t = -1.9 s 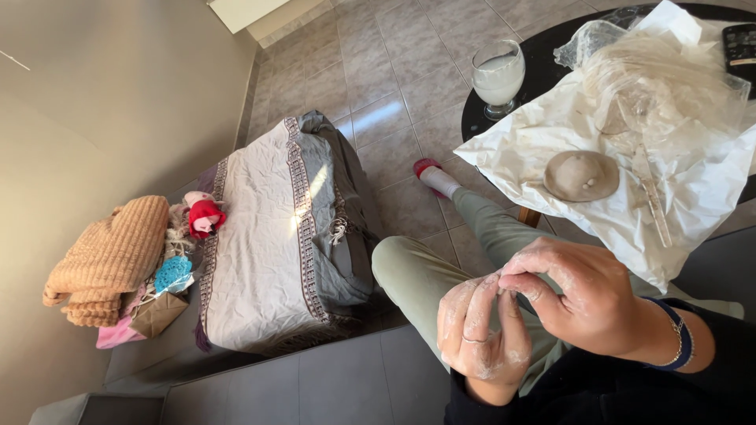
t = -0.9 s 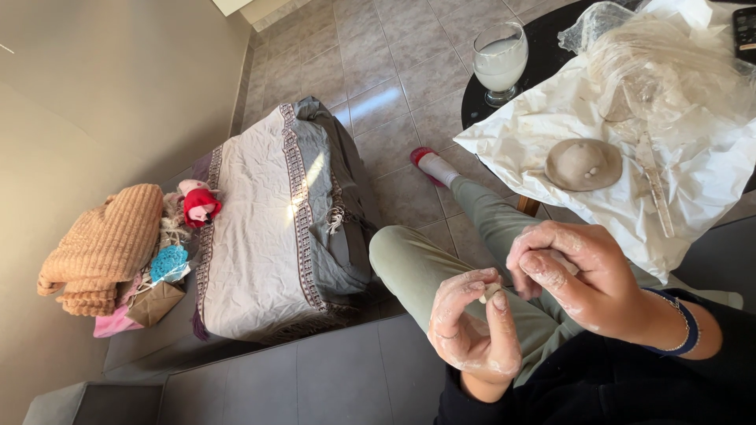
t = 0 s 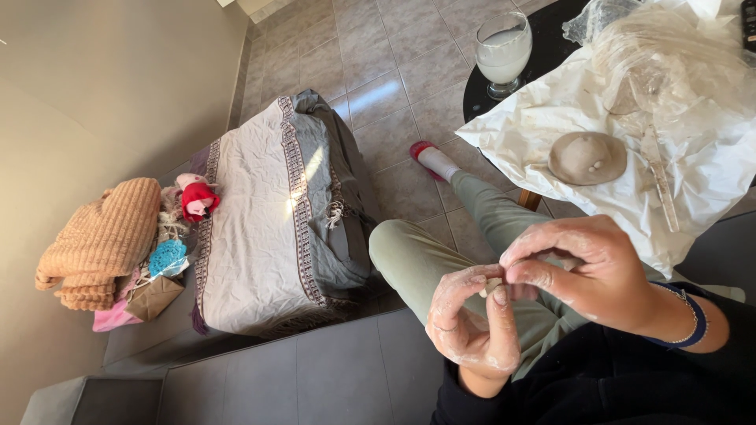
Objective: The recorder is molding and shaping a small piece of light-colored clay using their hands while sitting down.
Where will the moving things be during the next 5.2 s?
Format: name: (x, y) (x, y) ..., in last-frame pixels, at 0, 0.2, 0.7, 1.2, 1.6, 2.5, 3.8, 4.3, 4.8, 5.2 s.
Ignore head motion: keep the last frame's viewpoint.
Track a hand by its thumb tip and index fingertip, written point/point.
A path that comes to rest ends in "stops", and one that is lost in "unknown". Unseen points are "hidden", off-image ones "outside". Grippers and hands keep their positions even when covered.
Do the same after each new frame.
small piece of light clay: (494, 284) (489, 284) (487, 288) (489, 288) (471, 285) (504, 280) hidden hidden (480, 267) (484, 267)
tiny light clay ball: hidden hidden hidden (536, 267) hidden hidden hidden hidden hidden (528, 219)
left hand: (498, 284)/(479, 278) (495, 284)/(475, 280) (495, 287)/(473, 282) (496, 288)/(476, 284) (482, 289)/(457, 281) (507, 294)/(521, 260) (488, 273)/(508, 258) (476, 266)/(496, 248) (464, 262)/(487, 241) (468, 262)/(489, 241)
right hand: (517, 270)/(515, 261) (542, 253)/(543, 243) (535, 274)/(530, 258) (534, 280)/(539, 260) (534, 270)/(515, 225) (518, 293)/(494, 245) (523, 283)/(528, 261) (532, 256)/(526, 236) (544, 238)/(524, 229) (542, 225)/(516, 204)

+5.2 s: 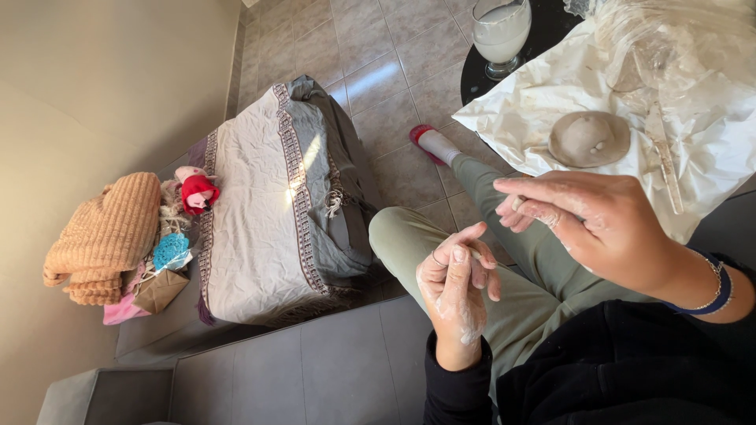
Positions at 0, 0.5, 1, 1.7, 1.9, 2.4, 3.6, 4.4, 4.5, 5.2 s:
tiny light clay ball: (517, 203) hidden hidden (516, 226) (513, 213) (517, 238) hidden (494, 258) (499, 262) (511, 255)
left hand: (459, 249)/(480, 227) (458, 248)/(481, 227) (467, 251)/(491, 232) (463, 250)/(487, 231) (464, 250)/(488, 231) (465, 250)/(488, 232) (492, 255)/(500, 249) (502, 262)/(487, 249) (505, 264)/(488, 257) (508, 254)/(494, 247)
right hand: (531, 208)/(504, 188) (522, 226)/(506, 217) (517, 232)/(511, 219) (518, 237)/(504, 223) (527, 222)/(495, 206) (517, 250)/(519, 231) (501, 259)/(481, 240) (510, 264)/(490, 232) (510, 274)/(489, 240) (525, 249)/(524, 226)

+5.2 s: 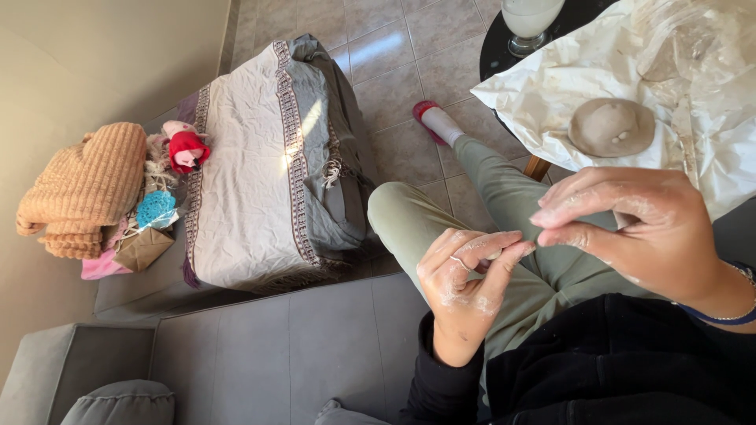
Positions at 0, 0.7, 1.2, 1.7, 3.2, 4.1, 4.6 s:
tiny light clay ball: (533, 245) (545, 239) (534, 263) hidden (532, 267) (552, 234) (584, 238)
left hand: (530, 244)/(516, 235) (526, 247)/(503, 234) (546, 259)/(521, 253) (529, 258)/(514, 257) (541, 276)/(513, 259) (536, 272)/(513, 253) (536, 268)/(513, 249)
right hand: (549, 239)/(550, 215) (552, 257)/(546, 228) (547, 270)/(530, 256) (555, 264)/(506, 235) (541, 283)/(529, 261) (561, 246)/(555, 225) (600, 244)/(582, 228)

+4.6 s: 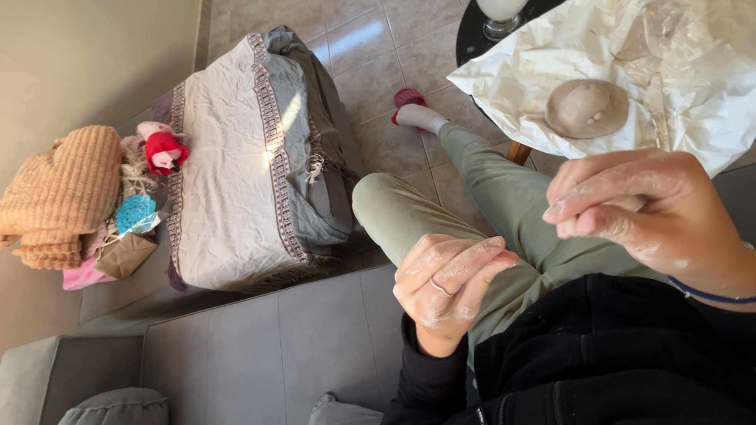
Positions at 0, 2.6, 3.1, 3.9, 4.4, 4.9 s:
small piece of light clay: hidden (471, 206) (474, 203) (474, 199) (476, 200) (485, 179)
tiny light clay ball: (567, 227) hidden hidden (615, 132) (608, 133) hidden
left hand: (521, 259)/(496, 242) (495, 184)/(490, 178) (496, 183)/(490, 179) (496, 184)/(488, 176) (498, 185)/(490, 178) (483, 184)/(480, 162)

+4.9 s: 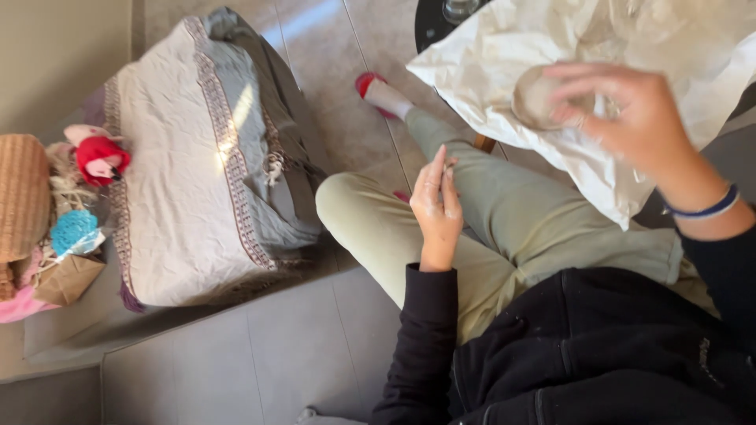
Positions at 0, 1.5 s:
small piece of light clay: (450, 164) (476, 188)
left hand: (448, 169)/(443, 147) (476, 185)/(476, 179)
right hand: (557, 113)/(558, 99) (483, 190)/(492, 180)

